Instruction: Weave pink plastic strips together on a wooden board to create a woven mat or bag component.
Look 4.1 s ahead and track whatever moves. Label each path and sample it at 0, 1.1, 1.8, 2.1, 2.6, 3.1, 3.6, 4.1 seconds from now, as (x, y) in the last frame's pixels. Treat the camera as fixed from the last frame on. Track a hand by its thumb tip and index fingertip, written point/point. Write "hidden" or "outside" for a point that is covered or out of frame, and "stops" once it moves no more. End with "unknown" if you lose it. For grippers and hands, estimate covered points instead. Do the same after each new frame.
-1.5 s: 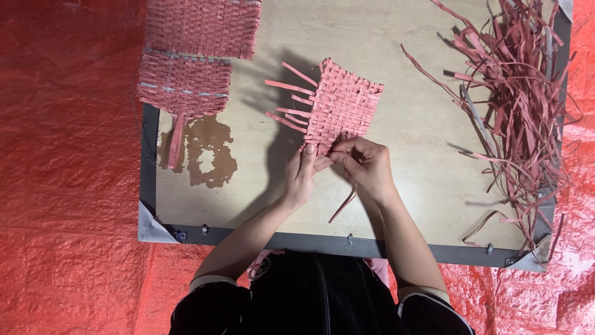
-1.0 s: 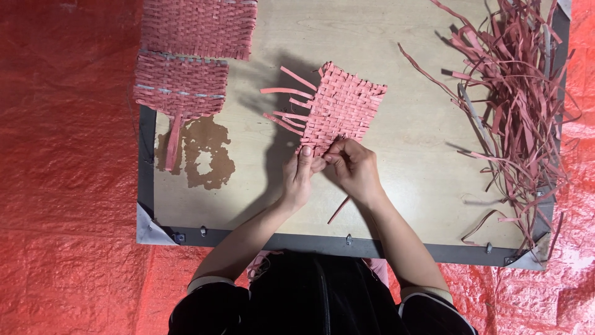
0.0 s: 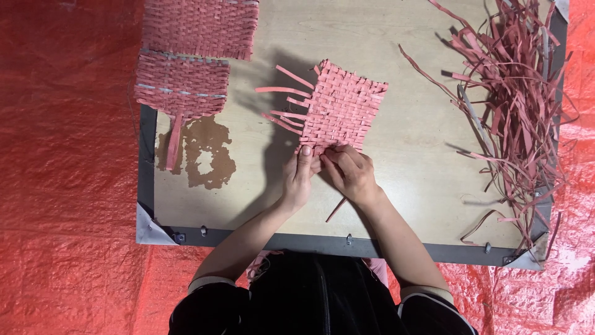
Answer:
small pink woven mat with loose strip ends: (341, 109) (341, 107) (339, 101) (339, 101) (338, 102) (336, 98) (339, 105) (333, 109)
left hand: (307, 140)/(318, 159) (306, 143)/(318, 144) (300, 131)/(309, 137) (299, 130)/(310, 140) (297, 127)/(308, 135) (320, 143)/(316, 132) (314, 141)/(313, 137) (312, 143)/(308, 137)
right hand: (323, 156)/(324, 155) (327, 152)/(333, 150) (326, 146)/(332, 142) (327, 142)/(331, 141) (321, 146)/(327, 141) (328, 143)/(330, 139) (323, 145)/(326, 137) (320, 147)/(322, 141)

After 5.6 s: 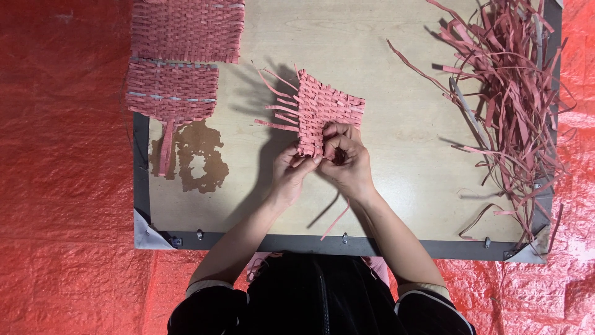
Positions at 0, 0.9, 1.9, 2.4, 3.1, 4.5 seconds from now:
left hand: (324, 155)/(316, 148) (314, 155)/(307, 148) (308, 148)/(309, 149) (308, 147)/(305, 144) (315, 147)/(312, 141) (310, 143)/(299, 123)

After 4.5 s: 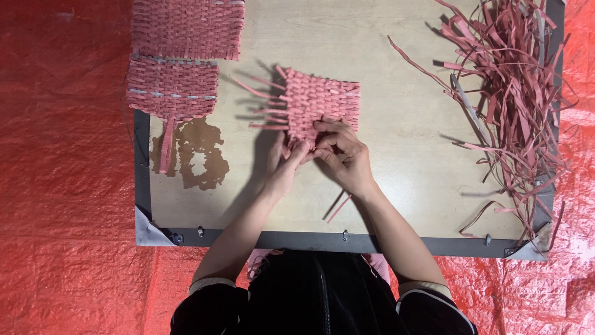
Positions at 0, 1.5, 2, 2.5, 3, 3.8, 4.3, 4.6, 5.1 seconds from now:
small pink woven mat with loose strip ends: (321, 109) (307, 90) (307, 89) (311, 91) (308, 91) (318, 95) stops
left hand: (308, 140)/(298, 121) (283, 124)/(276, 104) (285, 125)/(281, 105) (285, 125)/(283, 106) (284, 129)/(280, 108) (289, 128)/(293, 114) (289, 129)/(293, 113) (286, 128)/(290, 113) (289, 128)/(291, 108)
right hand: (312, 151)/(316, 149) (352, 124)/(350, 129) (364, 123)/(355, 133) (351, 127)/(344, 130) (360, 126)/(344, 136) (340, 134)/(336, 139) (353, 128)/(335, 143) (373, 128)/(333, 139) (355, 125)/(334, 141)

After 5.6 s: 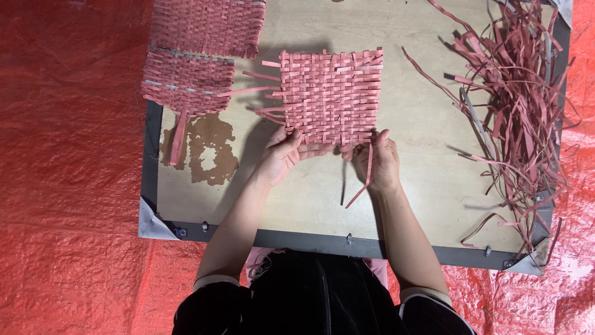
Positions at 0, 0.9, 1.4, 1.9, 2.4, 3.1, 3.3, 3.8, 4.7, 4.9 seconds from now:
small pink woven mat with loose strip ends: (330, 97) (345, 89) (345, 89) (344, 90) (320, 107) (328, 111) (326, 117) (329, 127) (322, 109) (336, 96)
left hand: (300, 130)/(307, 115) (293, 126)/(308, 120) (308, 133)/(311, 116) (306, 131)/(308, 117) (277, 125)/(279, 112) (294, 118)/(290, 109) (297, 129)/(294, 118) (306, 134)/(307, 117) (276, 117)/(280, 112) (279, 123)/(296, 114)
right hand: (385, 131)/(351, 140) (377, 130)/(366, 133) (376, 131)/(365, 133) (374, 132)/(362, 133) (358, 141)/(346, 141) (331, 114)/(330, 101) (313, 107)/(312, 95) (322, 107)/(323, 112) (360, 128)/(358, 114) (364, 127)/(364, 114)

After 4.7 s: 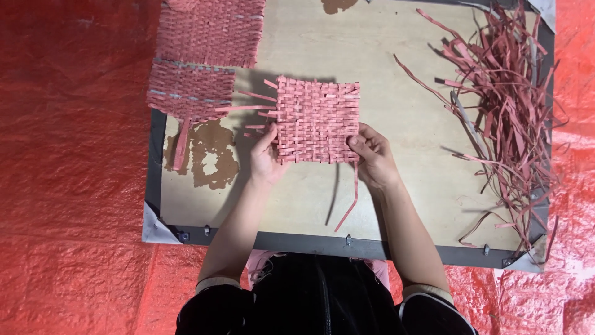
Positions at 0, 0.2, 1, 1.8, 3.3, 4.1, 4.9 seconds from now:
small pink woven mat with loose strip ends: (318, 121) (330, 109) (282, 109) (305, 118) (296, 113) (302, 113) (307, 116)
left hand: (274, 130)/(278, 125) (276, 135)/(292, 126) (297, 140)/(299, 130) (321, 145)/(319, 151) (330, 156)/(325, 144) (342, 156)/(334, 151) (337, 158)/(331, 148)
right hand: (354, 139)/(352, 126) (358, 138)/(357, 125) (329, 161)/(332, 155) (342, 151)/(341, 150) (330, 159)/(332, 154) (342, 149)/(343, 143) (329, 153)/(332, 154)

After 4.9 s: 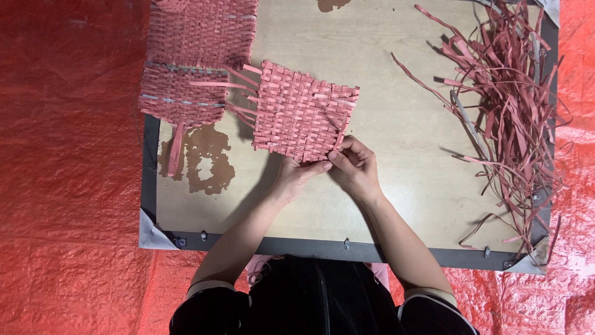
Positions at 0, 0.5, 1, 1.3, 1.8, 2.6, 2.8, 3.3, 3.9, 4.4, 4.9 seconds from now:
small pink woven mat with loose strip ends: (303, 113) (380, 99) (326, 174) (315, 182) (311, 172) (318, 178) (318, 177) (313, 181) stops
left hand: (334, 155)/(328, 145) (299, 138)/(301, 122) (307, 153)/(295, 136) (309, 157)/(317, 133) (297, 144)/(303, 127) (295, 149)/(308, 134) (291, 146)/(307, 130) (289, 141)/(302, 123) (283, 151)/(314, 131) (281, 151)/(312, 132) (281, 154)/(318, 134)
right hand: (326, 150)/(330, 152) (432, 116)/(421, 115) (358, 139)/(357, 141) (339, 151)/(341, 141) (333, 168)/(324, 159) (398, 150)/(385, 149) (395, 149)/(380, 156) (377, 146)/(379, 162) (371, 141)/(376, 160) (377, 141)/(379, 157) (389, 141)/(385, 156)

